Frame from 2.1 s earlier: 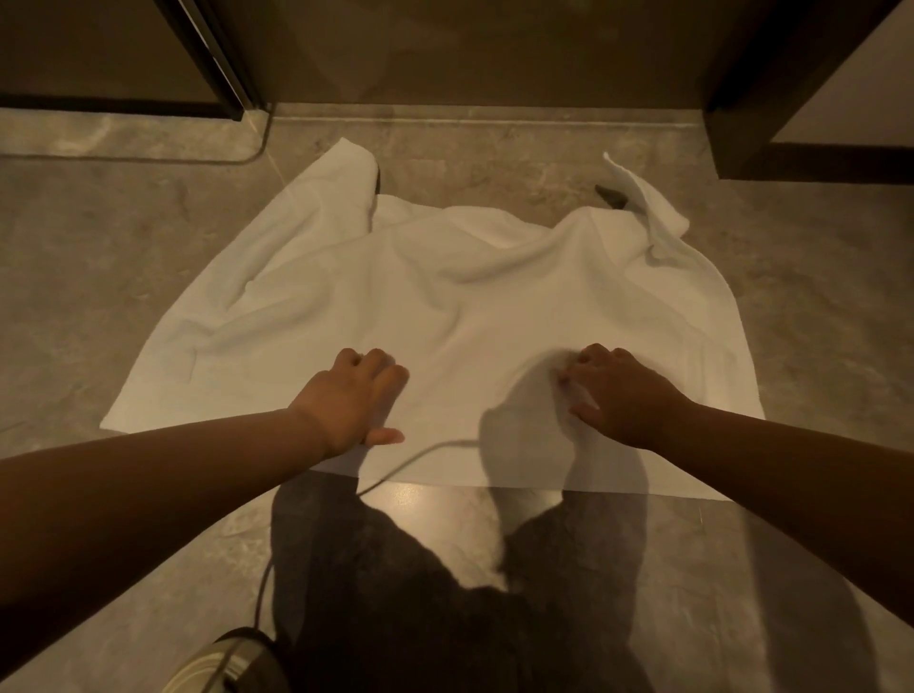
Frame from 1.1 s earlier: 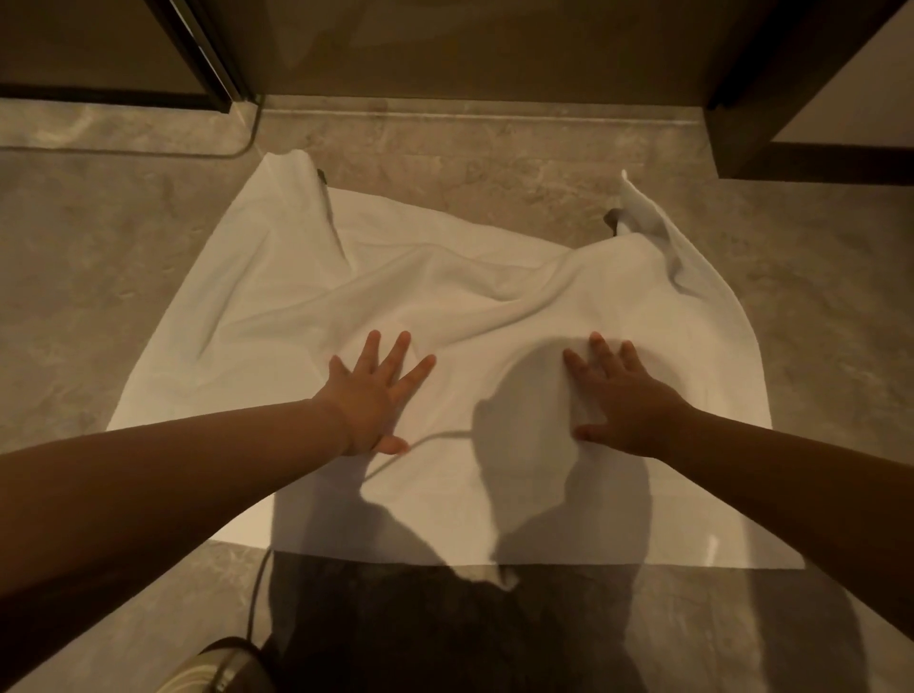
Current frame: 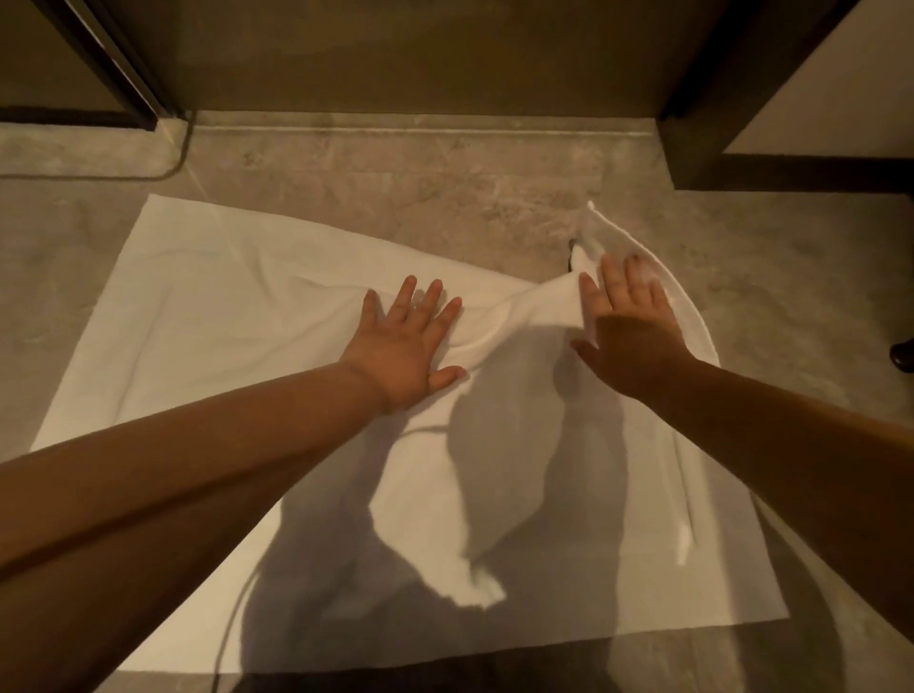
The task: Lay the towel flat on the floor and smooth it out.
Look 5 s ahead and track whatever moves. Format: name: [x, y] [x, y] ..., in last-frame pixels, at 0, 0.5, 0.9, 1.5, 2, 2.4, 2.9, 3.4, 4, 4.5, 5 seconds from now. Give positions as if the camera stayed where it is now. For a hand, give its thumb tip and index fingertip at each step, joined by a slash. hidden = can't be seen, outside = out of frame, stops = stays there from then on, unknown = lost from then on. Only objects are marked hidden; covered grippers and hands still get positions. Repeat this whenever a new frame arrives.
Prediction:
white towel: [393, 421] [383, 404] [380, 394] [392, 382] [402, 373] [426, 358] [446, 345] [456, 348] [459, 368] [470, 377] [463, 374]
left hand: [461, 364]/[455, 293] [473, 374]/[465, 311] [478, 348]/[455, 285] [465, 348]/[452, 286] [482, 363]/[459, 284] [508, 354]/[480, 267] [525, 343]/[501, 255] [518, 330]/[492, 253] [336, 334]/[309, 278] [324, 361]/[306, 299] [369, 441]/[348, 342]
right hand: [570, 339]/[588, 270] [589, 330]/[623, 280] [614, 323]/[651, 279] [613, 347]/[655, 295] [582, 375]/[609, 310] [605, 359]/[630, 292] [622, 347]/[647, 281] [621, 339]/[648, 279] [447, 365]/[464, 295] [443, 364]/[471, 296] [511, 417]/[554, 339]

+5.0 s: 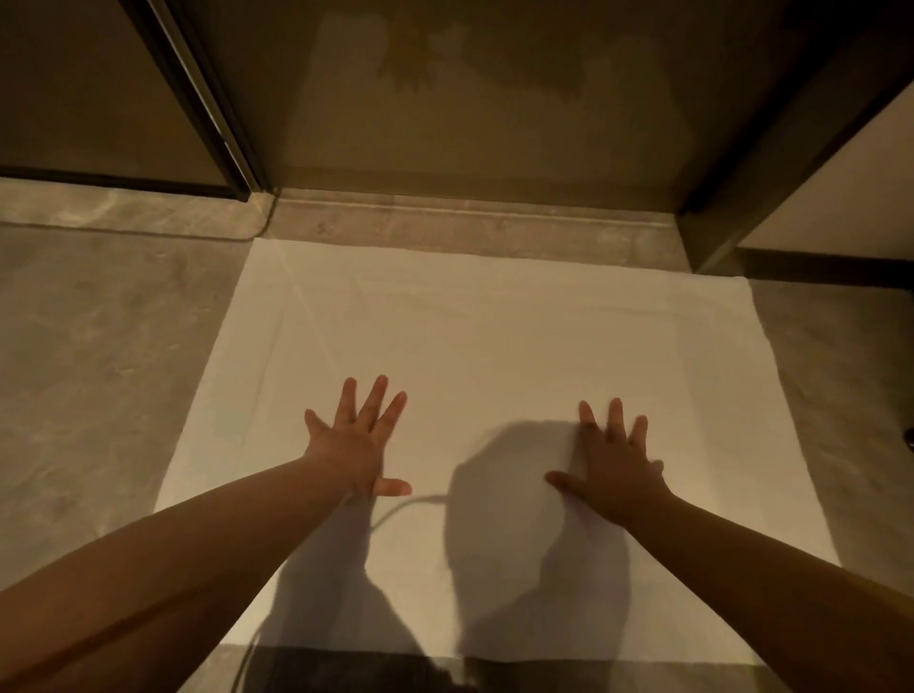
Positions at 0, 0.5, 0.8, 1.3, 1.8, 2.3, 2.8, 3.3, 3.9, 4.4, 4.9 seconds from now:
white towel: [500, 429] [490, 429] [484, 428] [485, 427] [483, 424] [485, 422] [480, 419] [489, 416] [477, 419] stops
left hand: [410, 485]/[398, 391] [402, 498]/[394, 397] [397, 496]/[389, 395] [394, 492]/[386, 393] [442, 506]/[450, 428] [429, 494]/[433, 422] [493, 453]/[482, 388] [561, 476]/[561, 419] [566, 489]/[561, 432] [567, 488]/[559, 432] [545, 481]/[537, 426]
right hand: [543, 472]/[584, 401] [545, 479]/[572, 404] [540, 474]/[566, 402] [539, 471]/[564, 400] [525, 516]/[519, 428] [572, 490]/[570, 422] [515, 440]/[529, 383] [637, 448]/[658, 396] [655, 477]/[680, 421] [652, 477]/[679, 419] [622, 485]/[638, 420]

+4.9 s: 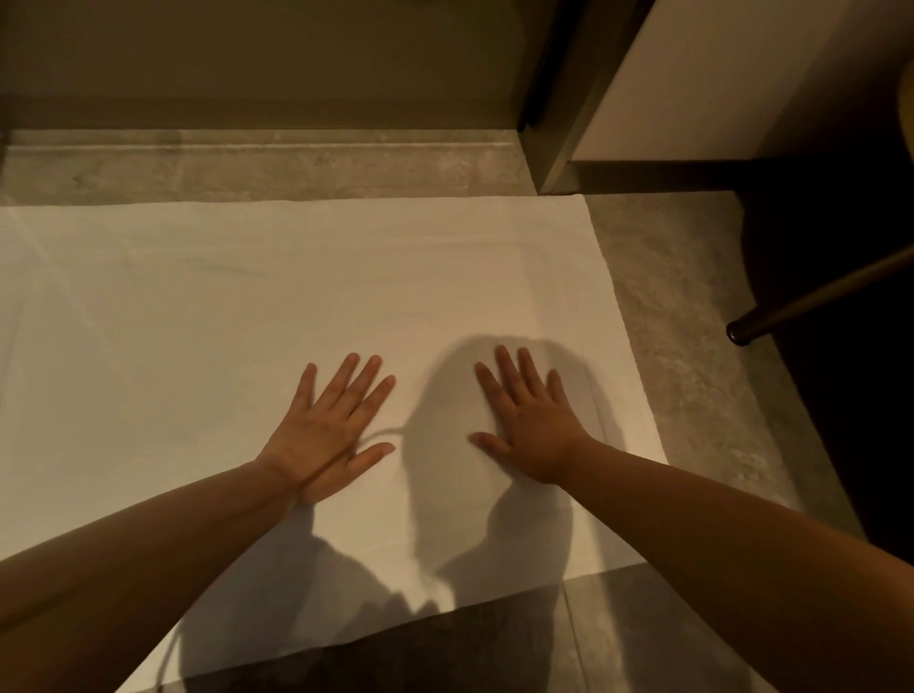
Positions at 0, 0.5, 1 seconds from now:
white towel: [307, 393] [329, 390] [280, 413]
left hand: [390, 441]/[383, 383] [214, 421]/[193, 361] [52, 542]/[29, 459]
right hand: [470, 428]/[483, 358] [333, 430]/[348, 355] [121, 514]/[122, 422]

